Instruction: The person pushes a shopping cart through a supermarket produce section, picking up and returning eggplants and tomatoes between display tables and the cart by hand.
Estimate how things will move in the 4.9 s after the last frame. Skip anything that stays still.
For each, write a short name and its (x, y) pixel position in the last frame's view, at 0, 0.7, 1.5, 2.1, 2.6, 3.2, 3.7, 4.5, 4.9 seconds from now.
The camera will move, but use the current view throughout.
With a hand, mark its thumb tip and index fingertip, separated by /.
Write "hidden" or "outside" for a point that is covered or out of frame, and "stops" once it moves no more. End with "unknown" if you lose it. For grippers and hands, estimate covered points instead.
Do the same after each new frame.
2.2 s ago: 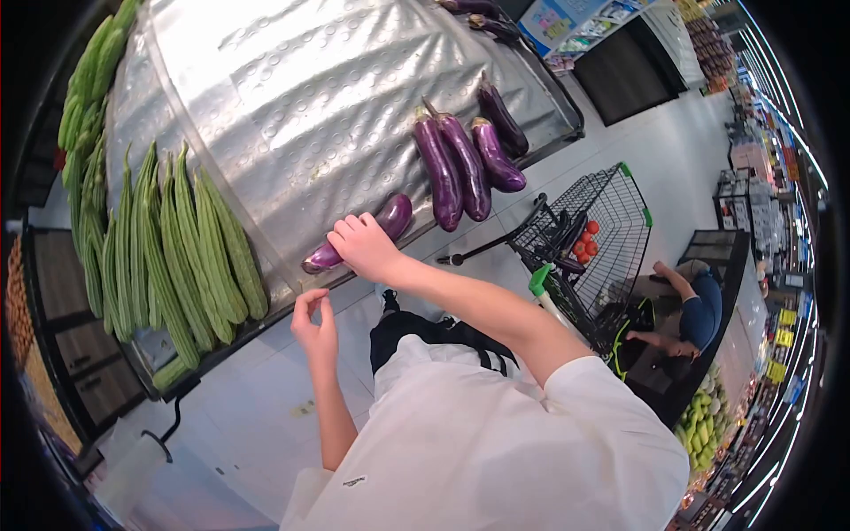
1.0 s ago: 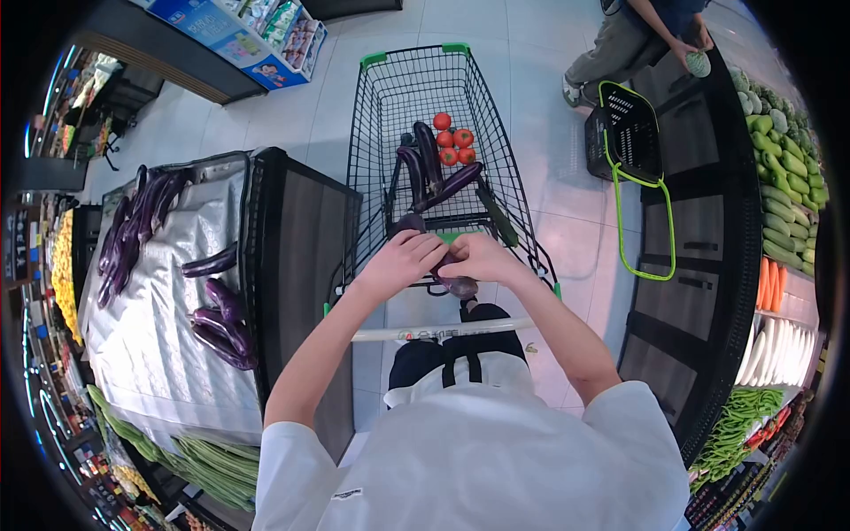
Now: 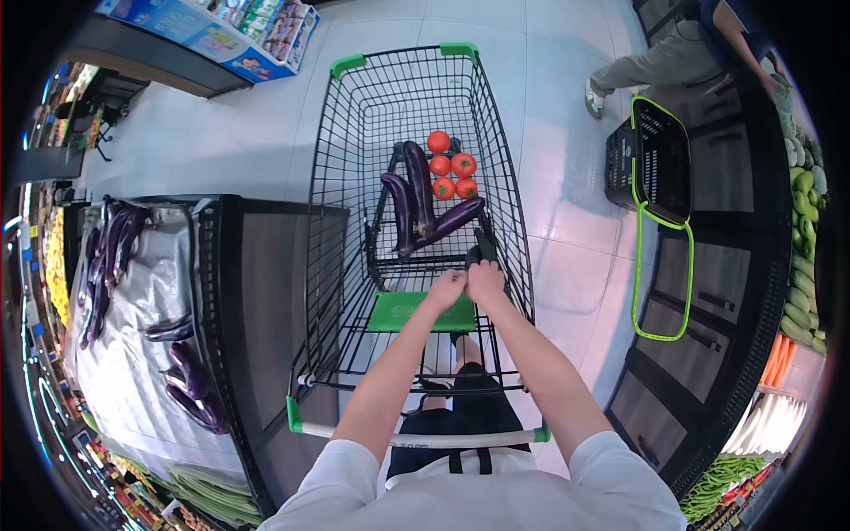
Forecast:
wire shopping cart with green trim: (418, 219) (381, 331) (404, 316) (395, 206) (306, 132) (257, 59) (213, 67) (157, 94) (135, 96)
long purple eggplant: (474, 263) (450, 385) (500, 363) (509, 224) (396, 126) (340, 24) (270, 24) (185, 58) (162, 65)
left hand: (462, 272)/(460, 275) (341, 428)/(340, 431) (426, 438)/(413, 431) (458, 391)/(435, 381) (411, 299)/(400, 297) (363, 165)/(355, 175) (291, 111)/(285, 120) (196, 109)/(193, 115) (159, 126)/(158, 130)
right hand: (467, 281)/(475, 273) (461, 453)/(470, 443) (538, 391)/(552, 381) (567, 278)/(575, 262) (521, 155)/(519, 144) (427, 34)/(425, 32) (347, 6)/(348, 7) (237, 21)/(240, 22) (191, 47)/(195, 45)

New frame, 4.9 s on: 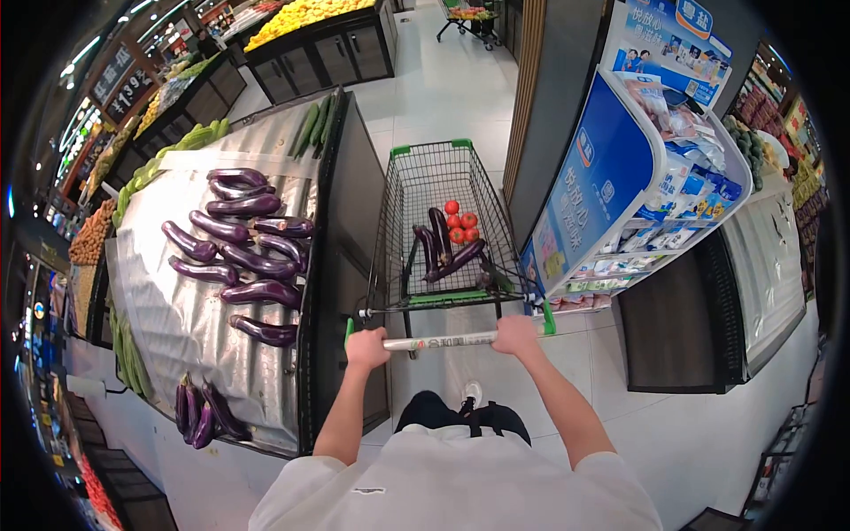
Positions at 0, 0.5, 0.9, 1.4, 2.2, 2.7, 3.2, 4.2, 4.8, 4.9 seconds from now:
wire shopping cart with green trim: (442, 236) (425, 154) (418, 116) (420, 79) (384, 54) (364, 45) (344, 43) (300, 51) (277, 58) (272, 59)
long purple eggplant: (486, 280) (460, 186) (447, 138) (447, 92) (394, 69) (377, 56) (358, 49) (311, 55) (289, 59) (285, 59)
left hand: (385, 348)/(382, 342) (383, 239)/(380, 236) (385, 181)/(385, 178) (401, 129)/(397, 130) (391, 85)/(388, 86) (372, 71)/(369, 73) (354, 64)/(351, 65) (308, 68)/(305, 69) (286, 72)/(284, 72) (283, 73)/(281, 73)
right hand: (498, 343)/(505, 336) (484, 235)/(484, 231) (476, 175)/(477, 175) (474, 115)/(476, 116) (449, 68)/(449, 69) (420, 52)/(421, 54) (395, 46)/(396, 47) (340, 48)/(341, 51) (313, 52)/(313, 54) (307, 50)/(308, 53)

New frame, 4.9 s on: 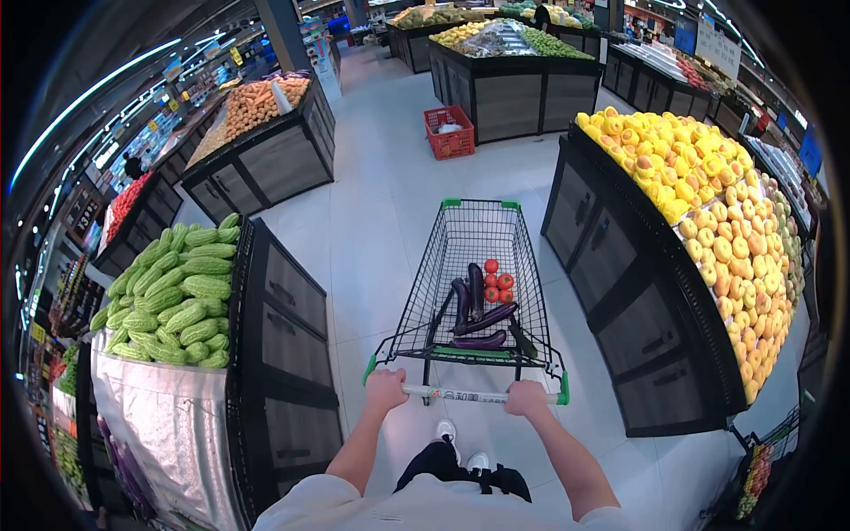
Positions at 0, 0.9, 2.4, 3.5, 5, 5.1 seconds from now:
wire shopping cart with green trim: (475, 293) (429, 209) (383, 126) (364, 99) (354, 79) (353, 79)
long purple eggplant: (479, 341) (426, 221) (384, 124) (363, 94) (350, 74) (349, 74)
left hand: (401, 389)/(399, 382) (384, 264)/(380, 259) (363, 144)/(360, 143) (348, 109)/(346, 107) (339, 83)/(338, 82) (339, 82)/(338, 81)
right hand: (515, 404)/(516, 401) (471, 255)/(470, 251) (413, 135)/(419, 134) (384, 97)/(386, 97) (365, 75)/(367, 75) (365, 74)/(366, 74)

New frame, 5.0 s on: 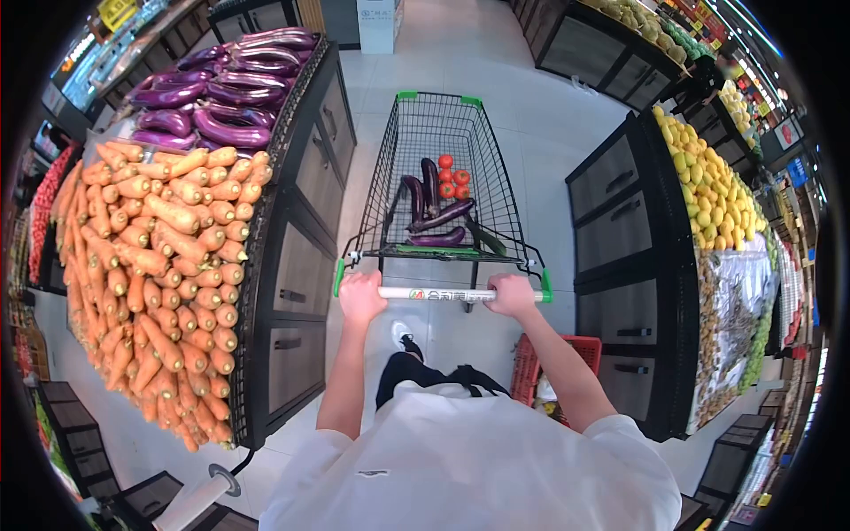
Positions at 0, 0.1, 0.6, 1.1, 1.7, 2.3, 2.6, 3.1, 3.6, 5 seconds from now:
wire shopping cart with green trim: (438, 190) (436, 175) (441, 124) (441, 116) stops
long purple eggplant: (437, 239) (432, 217) (440, 145) (444, 149) (439, 157) (454, 147) (461, 123) (416, 56) (291, 116) (166, 83)
left hand: (378, 290)/(377, 286) (380, 267)/(378, 263) (386, 195)/(386, 189) (433, 116)/(433, 117) (448, 158)/(446, 153) (451, 142)/(447, 135) (454, 129)/(455, 120) (408, 53)/(399, 44) (313, 111)/(296, 119) (187, 58)/(179, 58)
right hand: (488, 301)/(495, 292) (490, 279)/(496, 271) (489, 212)/(493, 209) (455, 146)/(456, 148) (455, 160)/(452, 159) (470, 158)/(465, 152) (483, 120)/(471, 121) (445, 60)/(430, 54) (318, 125)/(309, 114) (182, 73)/(176, 71)

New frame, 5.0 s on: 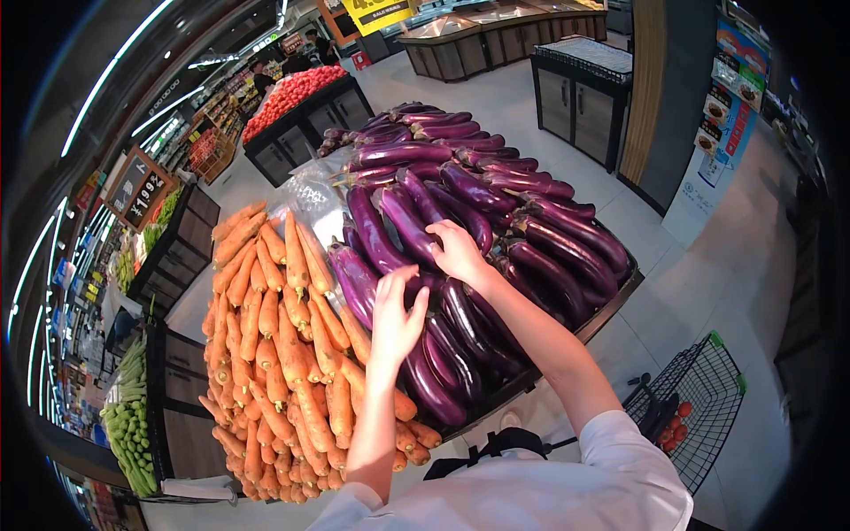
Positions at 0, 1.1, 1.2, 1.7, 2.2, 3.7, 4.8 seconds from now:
wire shopping cart with green trim: (677, 414) (664, 446) (666, 440) (664, 431) (664, 413) (668, 291) (641, 242)
left hand: (425, 291)/(416, 274) (408, 500)/(410, 496) (445, 518)/(448, 513) (591, 521)/(579, 516) (600, 511)/(590, 509) (704, 375)/(699, 377) (713, 318)/(699, 306)
right hand: (433, 249)/(429, 231) outside outside outside outside (733, 387)/(733, 381) (735, 293)/(733, 289)

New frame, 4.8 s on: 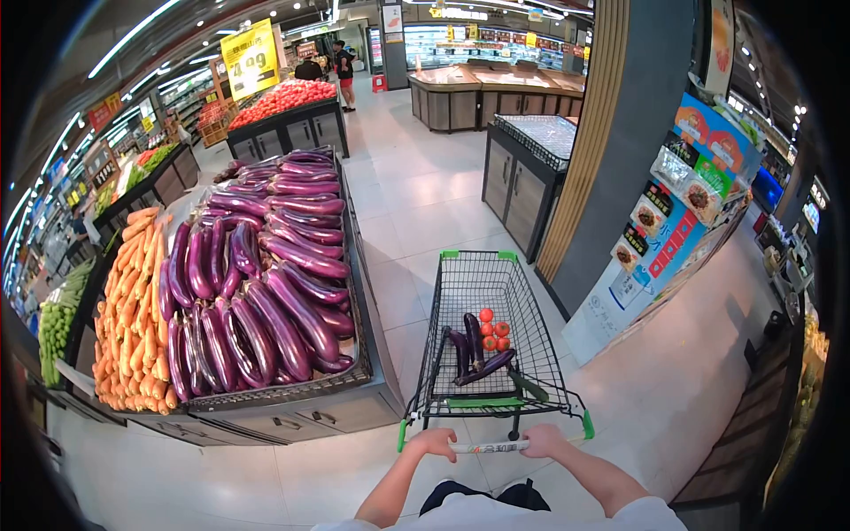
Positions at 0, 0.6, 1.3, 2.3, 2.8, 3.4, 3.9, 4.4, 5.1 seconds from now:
wire shopping cart with green trim: (483, 345) (502, 276) (470, 225) (440, 161) (421, 146) (397, 132) (384, 126) (361, 126) (332, 126)
left hand: (451, 463)/(452, 441) (484, 376)/(475, 366) (463, 299)/(459, 301) (429, 206)/(425, 209) (414, 182)/(412, 186) (390, 161)/(389, 164) (388, 149)/(385, 152) (371, 144)/(369, 146) (346, 140)/(344, 142)
right hand: (522, 451)/(527, 444) (542, 351)/(541, 347) (545, 276)/(546, 273) (494, 195)/(494, 198) (470, 171)/(471, 172) (442, 151)/(444, 154) (426, 139)/(426, 140) (406, 132)/(405, 134) (377, 128)/(377, 129)

